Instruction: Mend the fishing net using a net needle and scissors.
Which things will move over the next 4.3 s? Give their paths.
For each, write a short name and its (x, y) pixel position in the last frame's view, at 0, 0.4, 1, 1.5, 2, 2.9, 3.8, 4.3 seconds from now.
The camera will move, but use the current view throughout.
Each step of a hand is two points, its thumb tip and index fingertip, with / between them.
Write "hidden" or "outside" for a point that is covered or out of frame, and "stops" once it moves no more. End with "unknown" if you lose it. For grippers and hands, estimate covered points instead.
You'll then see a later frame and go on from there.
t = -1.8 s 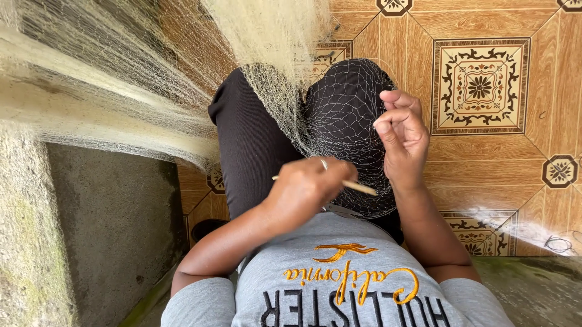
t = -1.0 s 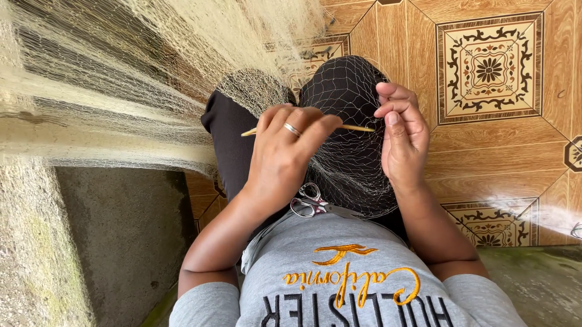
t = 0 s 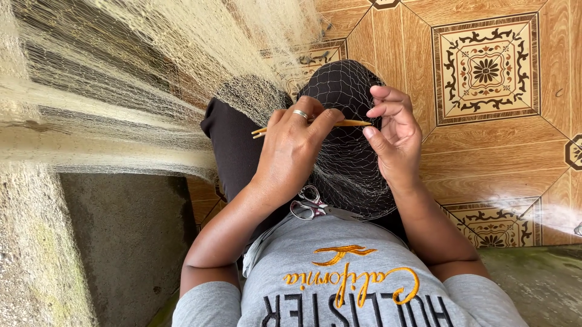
wooden net needle: (311, 125) (305, 129) (347, 132) (386, 207) (296, 201) (274, 189) (296, 158) (306, 169)
left hand: (323, 120)/(340, 115) (317, 123)/(332, 120) (364, 132)/(380, 123) (401, 230)/(407, 241) (298, 211)/(316, 211) (272, 193)/(294, 186) (309, 161)/(301, 156) (318, 172)/(320, 166)
right hand: (363, 126)/(370, 116) (364, 125)/(370, 115) (351, 131)/(366, 112) (345, 137)/(362, 113) (337, 140)/(383, 95) (319, 170)/(318, 141) (316, 173)/(314, 153) (327, 171)/(342, 139)

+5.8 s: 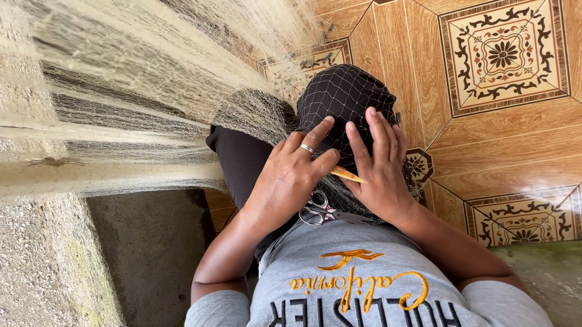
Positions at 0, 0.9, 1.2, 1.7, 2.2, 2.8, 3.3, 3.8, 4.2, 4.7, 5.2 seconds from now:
wooden net needle: (314, 162) (319, 180) (285, 183) (306, 127) (293, 127) (310, 114) (323, 111) (410, 87) (383, 115) (276, 136) (265, 135)
pale mesh fishing net: (255, 104) (253, 105) (250, 105) (250, 101) (252, 100) (254, 98) (256, 97) (254, 98) (245, 98) stops
left hand: (312, 155)/(332, 157) (341, 173)/(346, 156) (301, 170)/(325, 142) (312, 125)/(319, 115) (290, 120)/(301, 125) (320, 116)/(320, 107) (357, 95)/(355, 100) (444, 84)/(450, 71) (397, 113)/(418, 116) (306, 121)/(315, 109) (296, 117)/(293, 119)
right hand: (333, 166)/(347, 125) (328, 162)/(340, 120) (327, 159)/(339, 118) (323, 157)/(334, 116) (322, 159)/(333, 119) (321, 159)/(332, 120) (324, 157)/(340, 130) (322, 159)/(344, 136) (324, 163)/(344, 141) (323, 155)/(332, 114) (321, 157)/(332, 115)

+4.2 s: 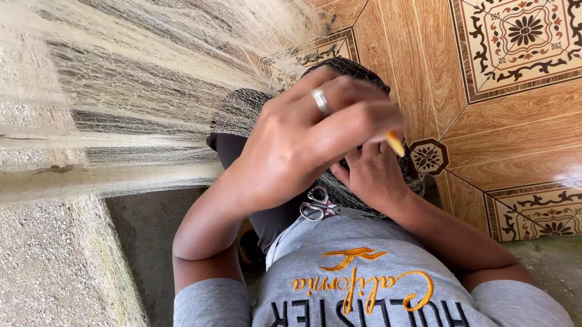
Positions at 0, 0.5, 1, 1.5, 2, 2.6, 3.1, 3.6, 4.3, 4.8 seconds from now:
wooden net needle: (359, 123) (273, 141) (264, 140) (287, 134) (318, 125) (287, 151) (283, 144) (302, 121) (323, 86) (342, 176)
left hand: (371, 121)/(397, 122) (302, 125)/(310, 112) (294, 120)/(290, 122) (322, 122)/(317, 122) (356, 116)/(361, 107) (310, 158)/(327, 146) (328, 140)/(310, 142) (340, 106)/(342, 102) (356, 75)/(340, 81) (347, 172)/(368, 164)
right hand: (330, 163)/(349, 140) (326, 156)/(332, 114) (324, 158)/(332, 116) (325, 158)/(333, 117) (326, 156)/(337, 121) (329, 155)/(336, 114) (328, 155)/(336, 114) (326, 157)/(337, 118) (323, 159)/(332, 123) (326, 152)/(328, 125)

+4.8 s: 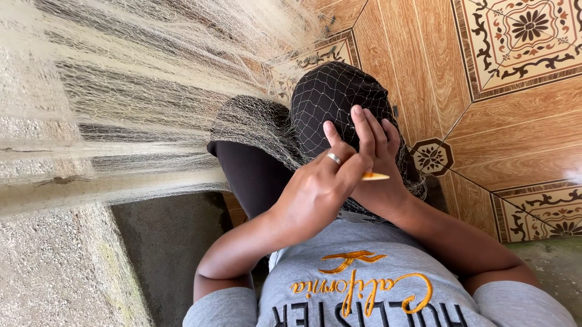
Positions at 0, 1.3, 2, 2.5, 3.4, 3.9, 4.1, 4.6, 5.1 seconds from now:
wooden net needle: (338, 177) (292, 155) (293, 141) (293, 138) (284, 152) (288, 145) (297, 131) (290, 136) (288, 149)
pale mesh fishing net: (251, 106) (248, 108) (242, 110) (239, 109) (242, 110) (245, 108) (250, 106) stops
left hand: (343, 172)/(364, 165) (311, 140)/(309, 122) (324, 122)/(310, 124) (322, 119)/(312, 120) (312, 134)/(301, 140) (318, 130)/(311, 130) (324, 119)/(317, 116) (321, 119)/(309, 111) (298, 134)/(294, 134)
right hand: (324, 152)/(325, 126) (322, 164)/(324, 128) (348, 121)/(348, 103) (337, 110)/(333, 106) (336, 118)/(342, 105) (323, 163)/(323, 138) (326, 165)/(318, 149) (319, 186)/(314, 181) (338, 176)/(331, 158)

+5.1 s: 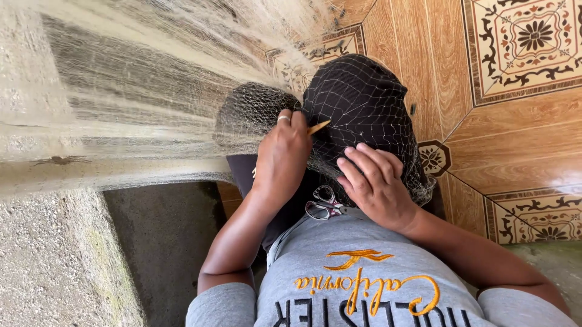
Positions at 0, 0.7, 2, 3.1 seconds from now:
wooden net needle: (291, 147) (310, 153) (323, 129) (313, 137)
pale mesh fishing net: (257, 100) (261, 106) (268, 94) (265, 101)
left hand: (302, 132)/(298, 132) (325, 146)/(320, 142) (361, 115)/(347, 113) (350, 124)/(337, 129)
right hand: (340, 178)/(337, 160) (363, 176)/(360, 169) (358, 176)/(363, 146) (352, 166)/(360, 129)

